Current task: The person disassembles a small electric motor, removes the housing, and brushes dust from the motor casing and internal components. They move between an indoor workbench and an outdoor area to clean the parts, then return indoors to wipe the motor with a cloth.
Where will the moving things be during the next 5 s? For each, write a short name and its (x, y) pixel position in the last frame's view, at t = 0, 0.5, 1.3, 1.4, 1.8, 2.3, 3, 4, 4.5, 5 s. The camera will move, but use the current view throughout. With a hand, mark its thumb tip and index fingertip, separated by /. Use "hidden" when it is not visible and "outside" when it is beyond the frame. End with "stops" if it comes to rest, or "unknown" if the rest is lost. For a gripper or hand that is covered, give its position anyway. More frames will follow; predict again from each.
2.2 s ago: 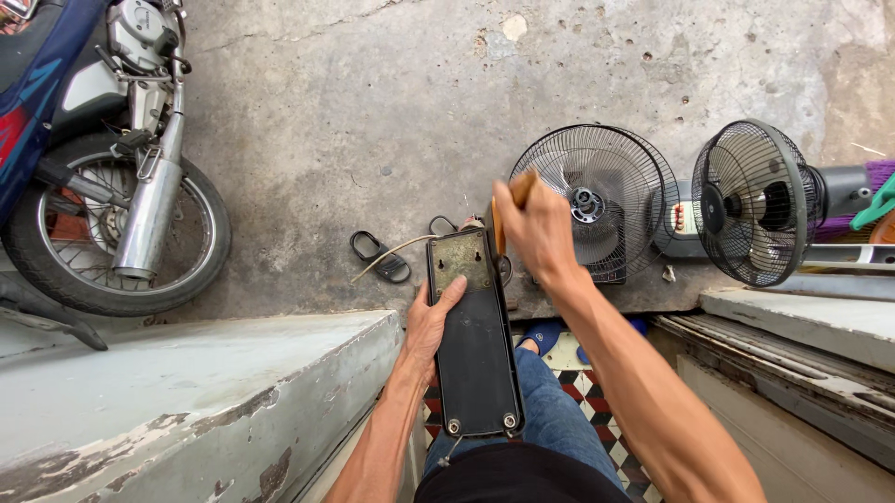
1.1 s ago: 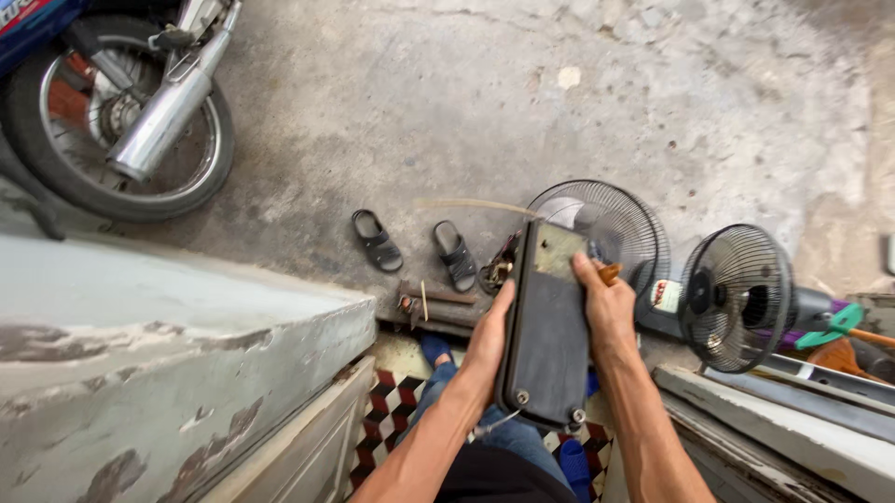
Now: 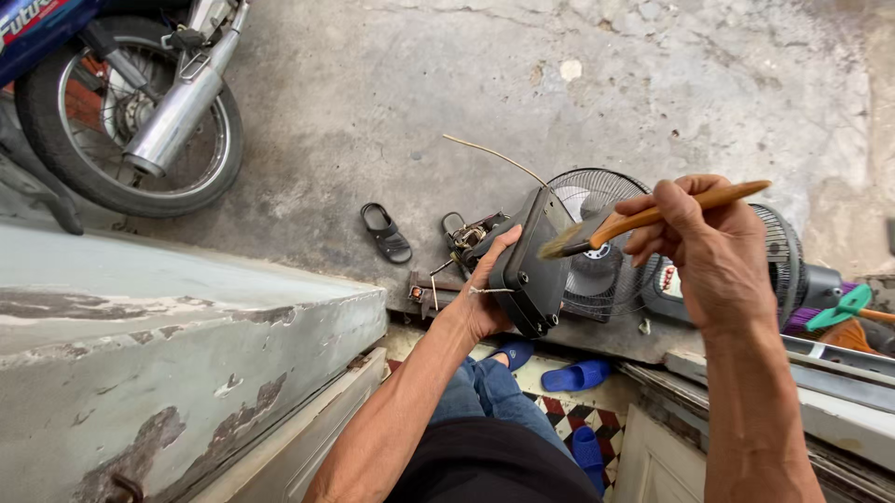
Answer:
dark grey wall-fan body with exposed motor: (526, 258) (515, 284) (515, 294) (511, 292) (518, 310) (521, 310) (540, 274) (535, 289) (541, 290) (551, 271)
paintbrush with orange handle: (636, 221) (576, 205) (557, 249) (547, 267) (581, 219) (600, 231) (607, 270) (657, 195) (642, 254) (616, 246)
left hand: (513, 227)/(549, 258) (503, 254)/(538, 275) (510, 266)/(539, 291) (507, 263)/(538, 290) (500, 294)/(532, 322) (503, 289)/(535, 318) (531, 231)/(567, 259) (502, 265)/(553, 304) (507, 270)/(559, 306) (514, 271)/(567, 289)
right hand: (671, 184)/(663, 195) (569, 179)/(586, 182) (554, 222)/(570, 225) (555, 239)/(567, 245) (584, 194)/(602, 195) (593, 212)/(605, 213) (612, 285)/(605, 273) (658, 186)/(654, 185) (638, 247)/(631, 249) (587, 225)/(577, 232)

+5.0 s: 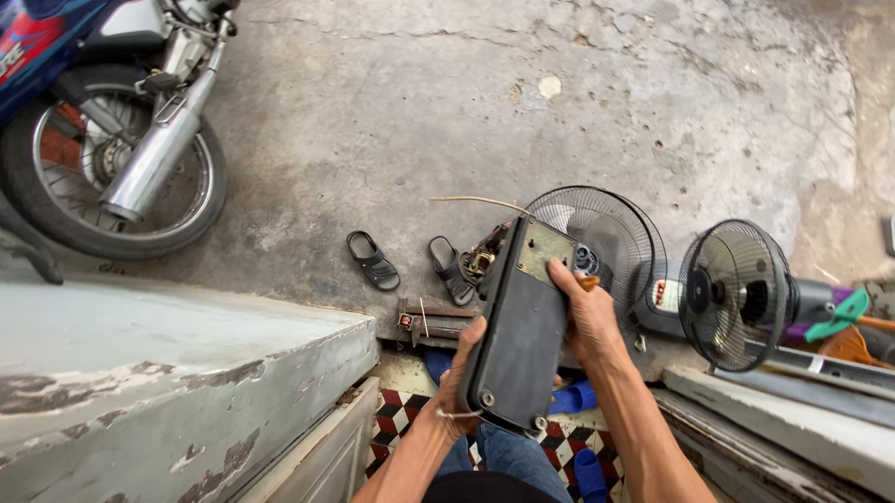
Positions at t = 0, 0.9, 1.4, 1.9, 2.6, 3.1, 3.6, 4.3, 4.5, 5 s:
dark grey wall-fan body with exposed motor: (520, 314) (556, 360) (506, 322) (458, 260) (420, 283) (436, 291) (448, 299) (452, 314) (459, 329) (476, 350)
paintbrush with orange handle: (587, 284) (626, 376) hidden hidden (579, 348) (558, 315) (600, 285) (585, 288) (536, 318) (519, 326)
left hand: (476, 323)/(538, 333) (495, 283)/(545, 306) (493, 308)/(509, 312) (420, 241)/(424, 226) (402, 267)/(382, 245) (424, 274)/(397, 253) (438, 276)/(410, 249) (446, 286)/(437, 271) (458, 299)/(458, 291) (462, 309)/(479, 311)
right hand: (556, 264)/(548, 268) (590, 386)/(590, 338) unknown

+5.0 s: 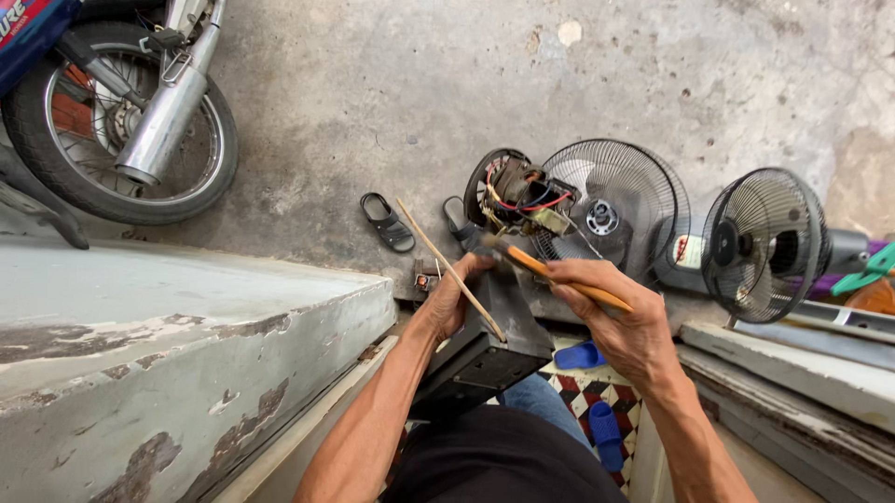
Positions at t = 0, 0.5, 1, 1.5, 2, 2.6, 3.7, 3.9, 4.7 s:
dark grey wall-fan body with exposed motor: (501, 300) (481, 287) (483, 289) (472, 294) (469, 291) (465, 311) (470, 318) stops
paintbrush with orange handle: (548, 271) (598, 291) (564, 294) (592, 280) (590, 260) (638, 301) (522, 264) (611, 216) (497, 265)
left hand: (486, 259)/(503, 262) (466, 247)/(479, 255) (473, 246)/(487, 263) (462, 242)/(481, 261) (455, 246)/(485, 268) (470, 283)/(459, 266) (481, 285)/(464, 273) (482, 287)/(464, 275) (477, 280)/(471, 268)
right hand: (562, 290)/(554, 272) (600, 316)/(592, 294) (562, 312)/(560, 293) (593, 283)/(595, 271) (608, 272)/(606, 257) (654, 286)/(645, 284) (548, 263)/(545, 252) (590, 225)/(594, 220) (500, 292)/(504, 272)

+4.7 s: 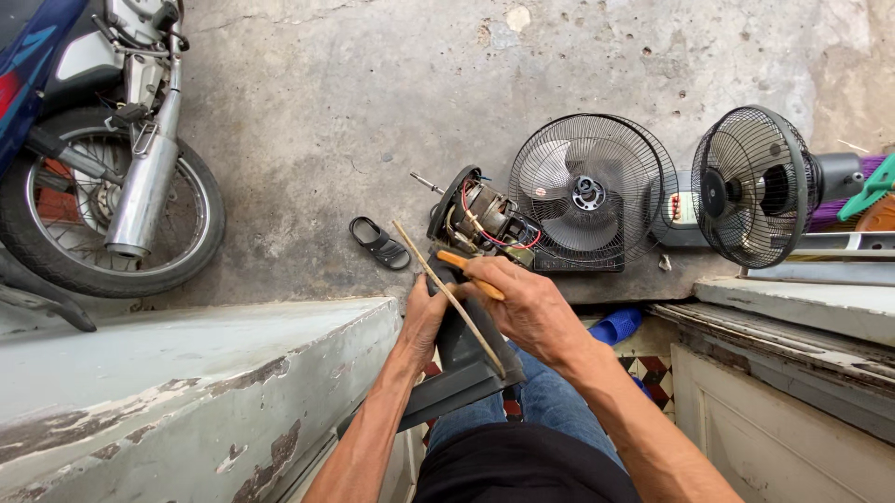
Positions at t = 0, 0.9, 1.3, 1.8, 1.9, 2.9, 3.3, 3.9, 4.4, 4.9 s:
dark grey wall-fan body with exposed motor: (461, 324) (468, 317) (469, 322) (486, 290) (490, 293) (430, 303) (454, 289) (439, 304) (428, 330) (421, 339)
paintbrush with orange handle: (467, 268) (477, 232) (475, 245) (498, 212) (492, 213) (461, 208) (519, 240) (507, 258) (597, 220) (664, 157)
left hand: (460, 285)/(454, 274) (462, 277)/(474, 281) (471, 275)/(481, 279) (487, 252)/(489, 247) (492, 249)/(493, 242) (489, 251)/(462, 225) (502, 252)/(490, 223) (505, 264)/(479, 233) (498, 277)/(467, 249) (498, 294)/(465, 262)
right hand: (475, 295)/(475, 274) (480, 228)/(479, 219) (488, 231)/(482, 229) (513, 207)/(507, 204) (501, 205)/(498, 204) (467, 226)/(471, 212) (518, 257)/(518, 242) (516, 295)/(507, 278) (658, 181)/(647, 184) (671, 137)/(670, 136)

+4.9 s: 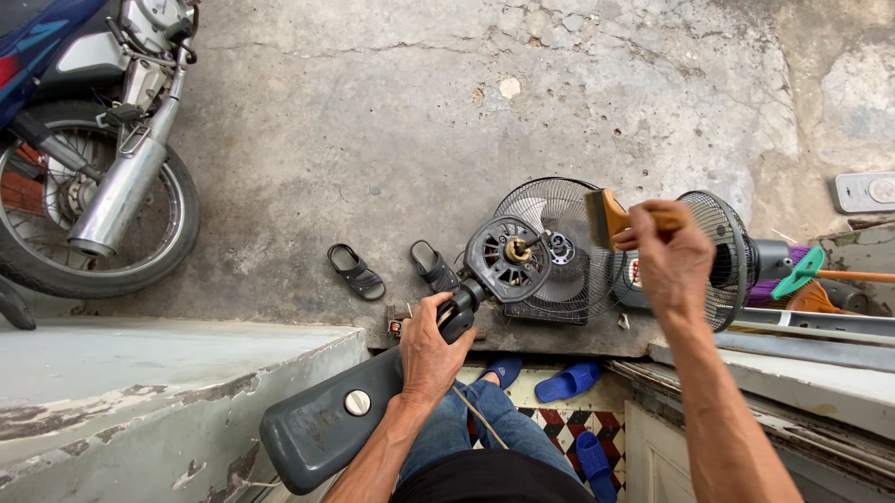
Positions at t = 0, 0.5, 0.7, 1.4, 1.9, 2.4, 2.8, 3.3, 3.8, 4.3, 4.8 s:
dark grey wall-fan body with exposed motor: (399, 366) (397, 369) (396, 370) (431, 296) (423, 342) (440, 363) (440, 354) (437, 343) (425, 345) (419, 342) (425, 346)
paintbrush with orange handle: (629, 221) (580, 175) (561, 201) (651, 234) (615, 216) (575, 242) (557, 189) (518, 204) (515, 195) (518, 213) (486, 216)
left hand: (476, 328)/(449, 296) (475, 343)/(452, 308) (473, 341)/(446, 306) (420, 246)/(443, 262) (420, 299)/(445, 319) (447, 327)/(459, 340) (447, 312)/(463, 337) (436, 304)/(453, 326) (423, 307)/(431, 310) (412, 303)/(430, 320) (423, 310)/(435, 325)
right hand: (636, 205)/(635, 204) (569, 170)/(569, 171) (590, 176)/(589, 176) (675, 234)/(671, 227) (642, 234)/(635, 216) (592, 257)/(581, 240) (573, 211)/(563, 194) (530, 219)/(521, 204) (531, 223)/(522, 204) (535, 238)/(526, 220) (504, 235)/(496, 219)

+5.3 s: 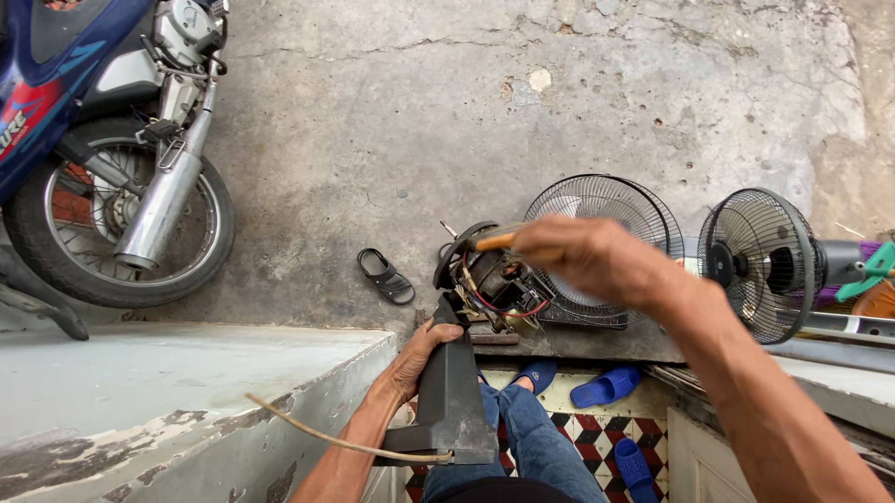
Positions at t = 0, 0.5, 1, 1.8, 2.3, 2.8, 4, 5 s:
dark grey wall-fan body with exposed motor: (450, 366) (442, 368) (436, 358) (472, 325) (491, 327) (499, 331) (514, 337) (525, 366)
paintbrush with orange handle: (510, 242) (572, 222) (535, 225) (544, 248) (589, 189) (602, 182) (635, 241) (780, 444)
left hand: (457, 331)/(462, 328) (444, 325)/(460, 341) (433, 316)/(470, 324) (471, 274)/(509, 276) (492, 277)/(530, 282) (501, 279)/(541, 291) (493, 277)/(517, 305) (556, 336)/(537, 309)
right hand: (536, 266)/(519, 253) (581, 233)/(573, 218) (561, 227)/(556, 214) (544, 231)/(554, 245) (601, 186)/(597, 183) (604, 198)/(599, 193) (659, 231)/(650, 227) outside/(833, 488)

